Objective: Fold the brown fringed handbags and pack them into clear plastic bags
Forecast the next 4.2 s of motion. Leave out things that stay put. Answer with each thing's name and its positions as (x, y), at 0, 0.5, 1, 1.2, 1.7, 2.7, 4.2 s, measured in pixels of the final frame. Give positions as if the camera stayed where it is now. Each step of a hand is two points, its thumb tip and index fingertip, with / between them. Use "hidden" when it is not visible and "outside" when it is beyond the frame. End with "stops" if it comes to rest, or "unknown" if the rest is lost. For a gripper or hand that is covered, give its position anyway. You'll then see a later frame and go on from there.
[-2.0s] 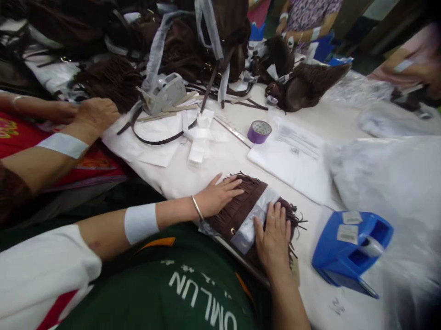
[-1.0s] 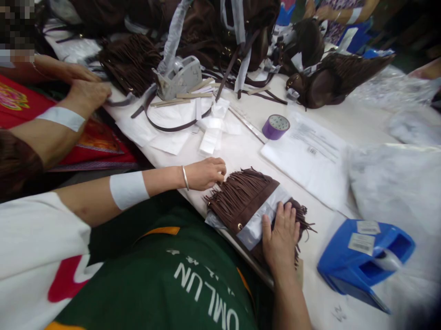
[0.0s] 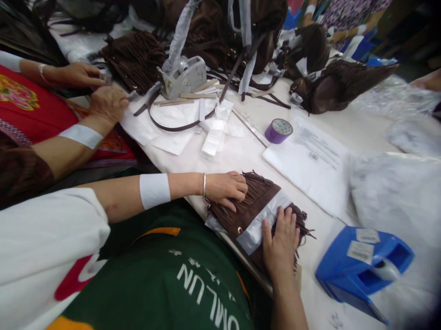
left hand: (236, 212)/(236, 205) (248, 198)/(247, 186) (234, 169)/(239, 168) (252, 192)/(260, 193) (226, 177)/(227, 180) (270, 192)/(282, 171) (238, 185)/(239, 187)

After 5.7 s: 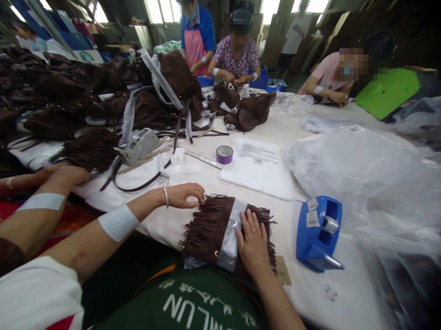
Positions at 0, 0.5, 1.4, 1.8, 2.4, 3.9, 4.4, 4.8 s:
left hand: (200, 202)/(202, 205) (237, 223)/(239, 204) (241, 232)/(243, 211) (241, 231)/(243, 211) (241, 230)/(244, 211) (242, 230)/(245, 211) (241, 231)/(243, 211) (235, 224)/(238, 207)
right hand: (239, 230)/(242, 214) (265, 234)/(268, 218) (264, 222)/(265, 209) (271, 215)/(268, 203) (283, 226)/(278, 219) (301, 302)/(296, 300) (306, 268)/(304, 258) (261, 222)/(263, 206)

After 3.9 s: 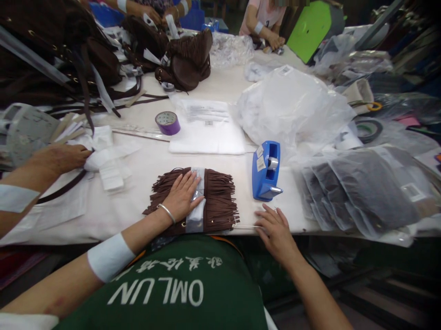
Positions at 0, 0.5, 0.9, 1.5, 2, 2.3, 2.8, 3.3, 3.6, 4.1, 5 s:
brown fringed handbag: (195, 201) (186, 202) (178, 204) (176, 199) stops
left hand: (201, 197)/(200, 179) (201, 197)/(199, 179) (191, 195)/(191, 176) (196, 148)/(196, 142) (195, 151)/(196, 147) (196, 146)/(194, 146) (194, 146)/(192, 147) (194, 146)/(191, 147) (194, 148)/(192, 149) (192, 142)/(192, 144) (199, 145)/(199, 147)
right hand: (256, 228)/(253, 229) (253, 205)/(252, 198) (214, 182)/(214, 168) (191, 201)/(188, 181) (192, 200)/(188, 180) unknown

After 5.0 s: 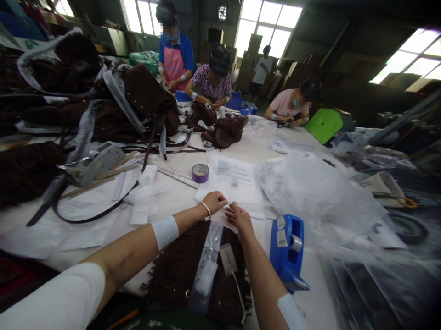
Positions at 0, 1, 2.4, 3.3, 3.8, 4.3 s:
clear plastic bag with barcode: (233, 186) (232, 188) (230, 201) (224, 183) (222, 199) (219, 205)
left hand: (227, 202)/(226, 203) (226, 207)/(223, 207) (228, 223)/(228, 222) (185, 203)/(188, 199) (187, 224)/(190, 222) (180, 234)/(179, 243)
right hand: (233, 203)/(229, 206) (230, 205)/(229, 207) (234, 249)/(234, 234) (264, 221)/(267, 213) (246, 237)/(239, 236) unknown

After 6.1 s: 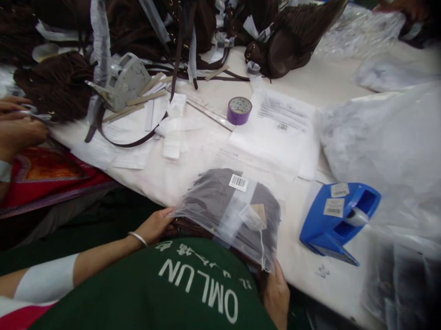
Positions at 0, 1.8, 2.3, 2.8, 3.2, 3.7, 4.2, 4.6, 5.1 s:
brown fringed handbag: (229, 215) (229, 215) (230, 216) (225, 219) (230, 215) (246, 193) (247, 188) (245, 189) (264, 172)
clear plastic bag with barcode: (233, 202) (235, 197) (236, 199) (225, 223) (229, 221) (239, 207) (239, 206) (240, 204) (258, 195)
left hand: (186, 214)/(190, 209) (187, 214)/(191, 209) (180, 216)/(184, 213) (167, 240)/(172, 240) (174, 234)/(174, 235) (177, 219)/(205, 218) (202, 193)/(198, 185) (204, 208)/(205, 209) (306, 238)/(283, 232)

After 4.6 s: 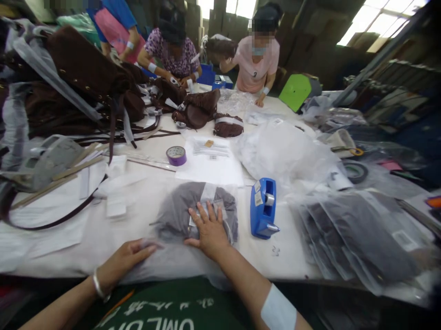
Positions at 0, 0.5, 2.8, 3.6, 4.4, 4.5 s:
brown fringed handbag: (198, 215) (197, 196) (199, 209) (196, 217) stops
clear plastic bag with barcode: (193, 229) (193, 213) (200, 222) (199, 230) (196, 222) (195, 226)
left hand: (158, 248)/(163, 250) (232, 228)/(222, 233) (152, 258)/(174, 245) (152, 278)/(174, 259) unknown

